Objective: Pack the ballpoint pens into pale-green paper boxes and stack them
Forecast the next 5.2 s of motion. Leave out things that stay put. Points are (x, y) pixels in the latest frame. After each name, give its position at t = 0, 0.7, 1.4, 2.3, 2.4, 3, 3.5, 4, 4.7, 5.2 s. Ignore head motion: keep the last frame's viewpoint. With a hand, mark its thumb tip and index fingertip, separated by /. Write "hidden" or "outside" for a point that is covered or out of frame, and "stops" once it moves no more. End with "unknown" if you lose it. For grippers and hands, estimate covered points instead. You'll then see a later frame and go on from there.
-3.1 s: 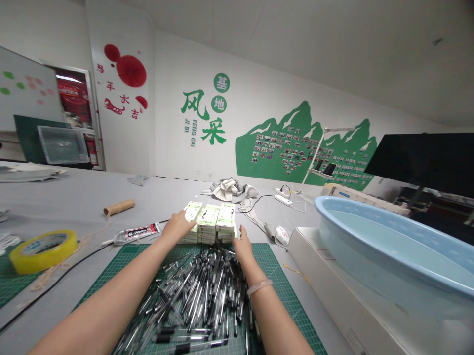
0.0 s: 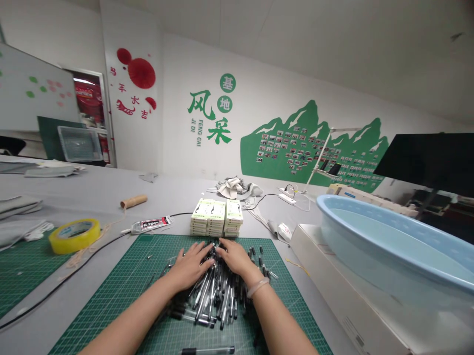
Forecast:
clear pen with black grip: hidden hidden hidden hidden hidden (217, 285) (217, 283) (217, 286) (218, 286) (214, 294)
thin pen refill: hidden hidden hidden hidden hidden hidden hidden (181, 266) (195, 251) (197, 255)
left hand: (211, 260)/(211, 244) outside/(203, 306) outside/(241, 345) (186, 279)/(180, 284) (186, 284)/(180, 287) (198, 287)/(197, 295) (185, 293)/(183, 295) (186, 273)/(181, 280) (202, 257)/(202, 254) (210, 263)/(209, 263)
right hand: (219, 248)/(219, 238) (251, 280)/(257, 259) (251, 273)/(257, 260) (225, 281)/(215, 273) (221, 275)/(212, 270) (218, 270)/(212, 276) (221, 269)/(214, 273) (218, 271)/(210, 274) (231, 266)/(232, 268) (213, 285)/(212, 277)

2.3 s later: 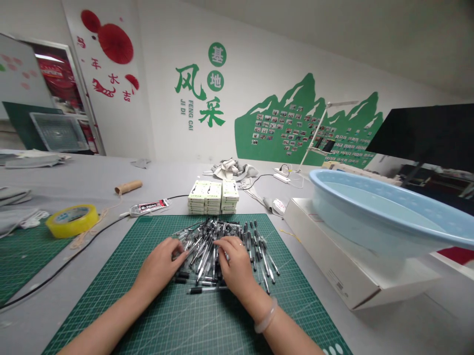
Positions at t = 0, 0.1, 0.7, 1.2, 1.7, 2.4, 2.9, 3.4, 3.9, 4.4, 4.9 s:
thin pen refill: hidden hidden hidden hidden (181, 239) (192, 224) (194, 227) (187, 212) (186, 215) (207, 224) hidden
left hand: (187, 250)/(181, 254) (187, 254)/(182, 257) (198, 255)/(198, 262) (187, 261)/(185, 263) (186, 244)/(182, 251) (199, 228)/(199, 226) (207, 232)/(207, 234) (188, 210)/(193, 211) (187, 209)/(191, 210) (208, 228)/(215, 231) (192, 226)/(195, 227)
right hand: (223, 248)/(213, 242) (219, 244)/(210, 240) (216, 239)/(211, 245) (218, 238)/(213, 242) (216, 240)/(208, 244) (227, 235)/(229, 237) (211, 251)/(210, 245) (208, 251)/(205, 248) (205, 254)/(201, 251) (212, 246)/(210, 240) (213, 244)/(209, 243)

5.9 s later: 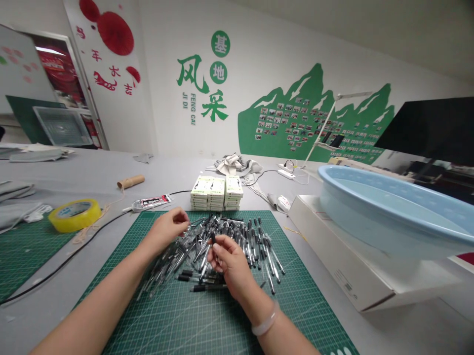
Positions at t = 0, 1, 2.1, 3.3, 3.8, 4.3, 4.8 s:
left hand: (191, 224)/(190, 223) (212, 228)/(214, 219) (214, 230)/(217, 223) (159, 241)/(160, 242) (165, 245)/(164, 246) (157, 251)/(159, 247) (170, 243)/(169, 245)
right hand: (215, 245)/(211, 243) (212, 249)/(219, 247) (215, 244)/(215, 247) (224, 237)/(219, 237) stops

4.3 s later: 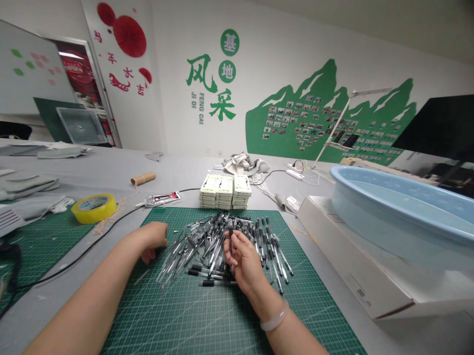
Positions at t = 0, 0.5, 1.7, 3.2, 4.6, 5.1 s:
clear pen with black grip: (230, 245) (231, 248) (230, 249) (232, 248) (228, 252) (157, 228)
left hand: (168, 245)/(169, 241) (181, 238)/(180, 240) (180, 236)/(181, 236) (187, 227)/(190, 226) (228, 252)/(222, 256) (161, 228)/(155, 230)

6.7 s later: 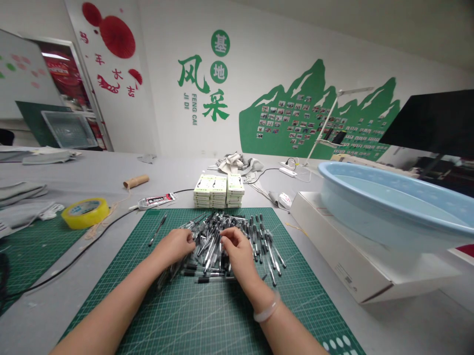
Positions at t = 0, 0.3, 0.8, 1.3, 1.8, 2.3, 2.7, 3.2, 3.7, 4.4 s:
clear pen with black grip: hidden hidden (221, 250) (227, 244) (217, 242) (217, 242) (217, 243) (224, 240) stops
thin pen refill: hidden hidden hidden (203, 229) (194, 224) (195, 224) (197, 227) hidden hidden hidden
left hand: (191, 243)/(189, 246) (200, 237)/(197, 242) (205, 246)/(200, 248) (205, 224)/(208, 233) (182, 209)/(188, 214) (183, 209)/(188, 215) (189, 211)/(194, 218) (201, 224)/(204, 227) (188, 232)/(188, 233) (183, 243)/(182, 245)
right hand: (224, 239)/(221, 235) (225, 244)/(217, 240) (226, 242)/(219, 241) (225, 233)/(221, 231) (214, 243)/(208, 241) (214, 243)/(209, 241) (213, 245)/(210, 241) (222, 235)/(221, 234) (227, 232)/(226, 231) (225, 233)/(225, 232)

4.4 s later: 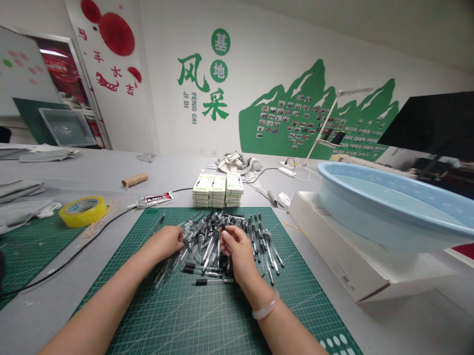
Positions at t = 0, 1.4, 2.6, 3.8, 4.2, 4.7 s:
clear pen with black grip: (224, 239) (215, 243) (214, 244) (212, 244) (217, 238) (184, 215)
left hand: (181, 242)/(180, 245) (208, 229)/(208, 228) (211, 231)/(210, 232) (210, 230)/(211, 230) (214, 233)/(216, 229) (183, 222)/(181, 224)
right hand: (224, 232)/(224, 231) (213, 241)/(211, 242) (207, 246)/(216, 244) (211, 241)/(207, 246) (226, 230)/(226, 228) (230, 228)/(232, 223)

